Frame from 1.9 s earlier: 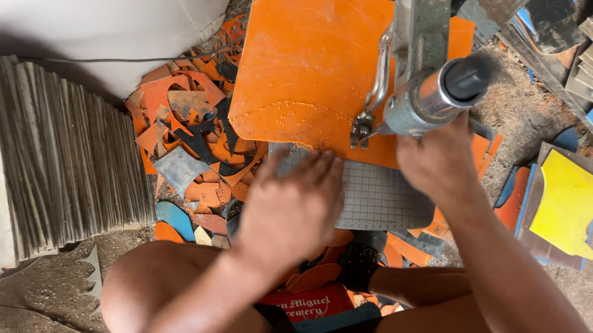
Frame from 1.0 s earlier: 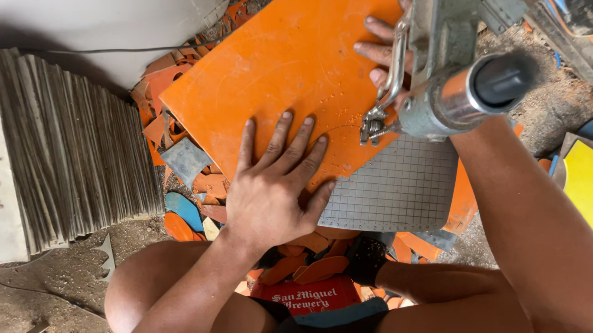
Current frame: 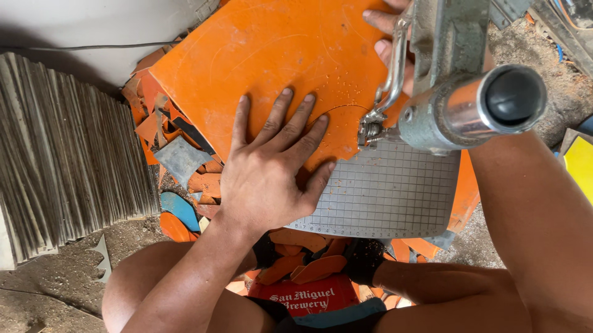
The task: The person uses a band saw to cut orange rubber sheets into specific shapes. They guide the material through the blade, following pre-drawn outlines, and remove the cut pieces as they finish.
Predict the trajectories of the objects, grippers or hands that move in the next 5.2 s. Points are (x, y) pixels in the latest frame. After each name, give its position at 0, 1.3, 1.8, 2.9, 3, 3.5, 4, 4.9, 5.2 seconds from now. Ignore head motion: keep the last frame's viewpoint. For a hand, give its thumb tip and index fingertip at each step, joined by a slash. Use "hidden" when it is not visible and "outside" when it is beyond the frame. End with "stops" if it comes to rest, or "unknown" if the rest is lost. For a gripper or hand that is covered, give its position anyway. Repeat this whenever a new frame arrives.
large orange rubber sheet: (283, 74) (481, 99) (463, 132) (403, 227) (404, 223) (401, 205) (401, 203) (403, 197) (402, 197)
curved orange rubber cutout: hidden (316, 113) (276, 239) hidden hidden hidden hidden hidden hidden
left hand: (329, 163)/(323, 123) (296, 151)/(263, 119) (253, 281)/(261, 248) (372, 320)/(374, 250) (373, 327)/(377, 247) (371, 306)/(385, 235) (373, 295)/(385, 230) (367, 269)/(385, 226) (395, 323)/(384, 231)
right hand: (423, 51)/(407, 4) (488, 154)/(561, 137) (477, 221)/(476, 201) (393, 195)/(412, 137) (393, 192)/(413, 134) (394, 179)/(415, 124) (396, 174)/(420, 125) (398, 176)/(417, 123) (394, 177)/(419, 129)

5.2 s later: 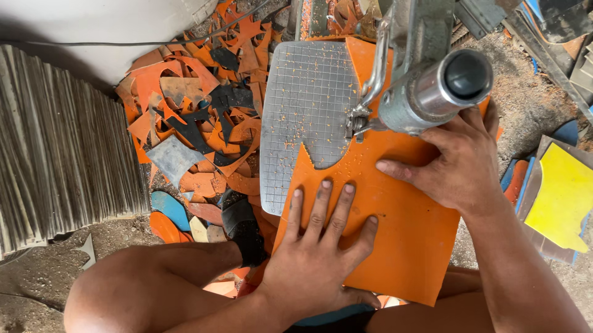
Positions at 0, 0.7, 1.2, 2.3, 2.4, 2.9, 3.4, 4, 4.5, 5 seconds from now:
large orange rubber sheet: (387, 190) (389, 188) (389, 180) (373, 183) (372, 185) (361, 177) (355, 171) (355, 160) (352, 149) (337, 158)
left hand: (380, 307)/(370, 221) (383, 274)/(361, 208) (379, 254)/(362, 200) (305, 202)/(328, 176) (306, 199)/(327, 171) (306, 159)/(321, 105) (310, 137)/(329, 94) (307, 109)/(324, 68) (363, 220)/(330, 156) (321, 212)/(277, 165)
right hand: (380, 172)/(403, 127) (380, 161)/(401, 115) (384, 149)/(411, 110) (422, 246)/(398, 165) (423, 254)/(399, 176) (363, 260)/(381, 182) (353, 255)/(377, 177) (349, 247)/(375, 169) (418, 146)/(435, 95) (412, 230)/(434, 172)

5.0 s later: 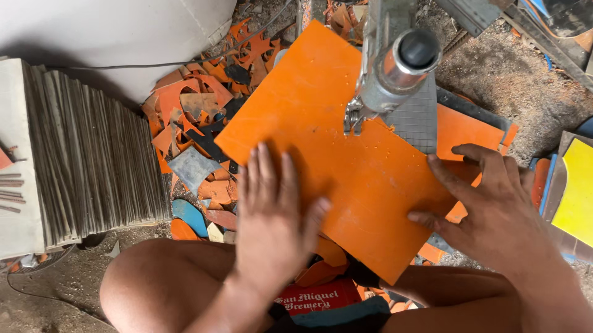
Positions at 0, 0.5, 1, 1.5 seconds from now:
large orange rubber sheet: (338, 153) (327, 148) (322, 143) (322, 135)
left hand: (324, 202)/(282, 159) (400, 263)/(332, 198) (353, 225)/(322, 179) (346, 213)/(327, 171)
right hand: (417, 221)/(435, 163) (429, 250)/(411, 211) (402, 255)/(396, 226) (399, 242)/(390, 215)

